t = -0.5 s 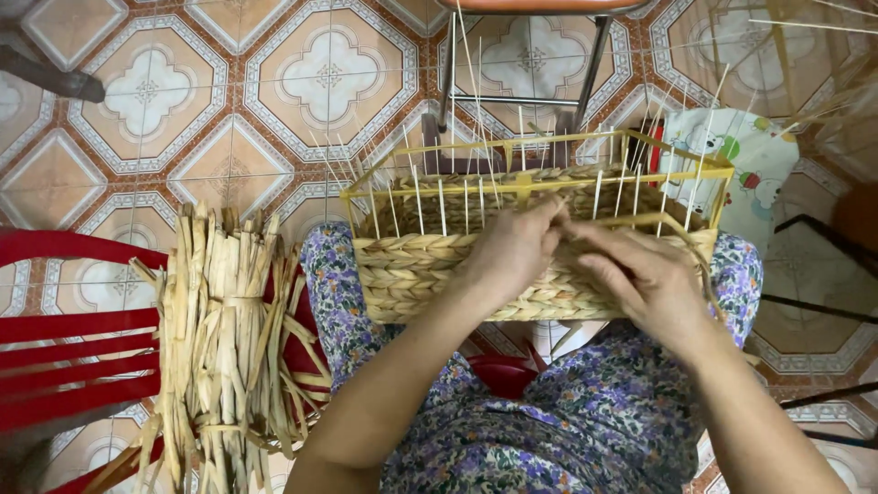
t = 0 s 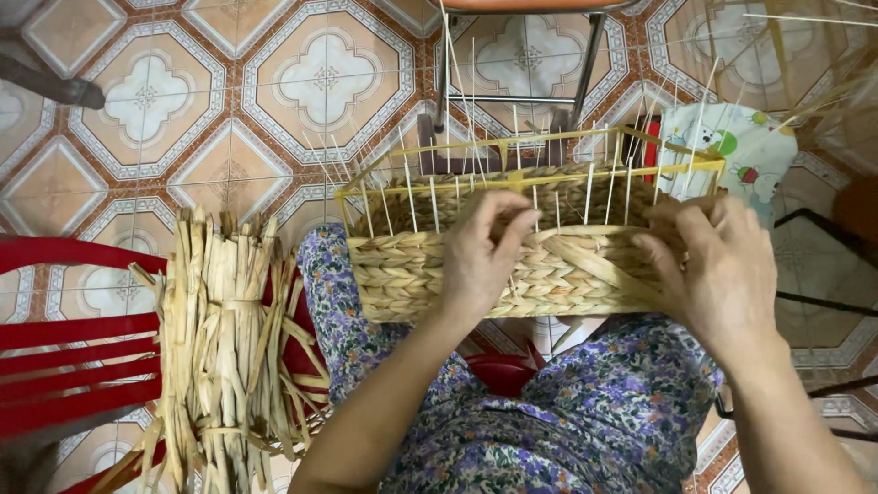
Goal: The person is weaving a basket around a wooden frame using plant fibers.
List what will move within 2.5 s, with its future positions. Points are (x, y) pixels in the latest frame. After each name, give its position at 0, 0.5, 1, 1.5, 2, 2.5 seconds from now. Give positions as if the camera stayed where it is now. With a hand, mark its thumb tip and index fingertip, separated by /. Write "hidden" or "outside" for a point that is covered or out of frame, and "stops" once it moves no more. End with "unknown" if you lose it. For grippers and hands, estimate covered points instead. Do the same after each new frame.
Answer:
wide pale fiber strand: (606, 273) (643, 218) (684, 157) (661, 214) (675, 261) (662, 275)
thin tan fiber strand: (628, 231) (747, 270) (685, 284) (633, 295) (626, 314) (694, 238)
left hand: (542, 226)/(537, 221) (581, 253)/(580, 236) (556, 240)/(559, 226) (584, 237)/(598, 231) (578, 227)/(590, 227) (599, 250)/(590, 212)
right hand: (633, 251)/(650, 234) (603, 262)/(607, 239) (609, 225)/(606, 208) (650, 245)/(657, 200) (731, 274)/(727, 265) (675, 248)/(657, 239)

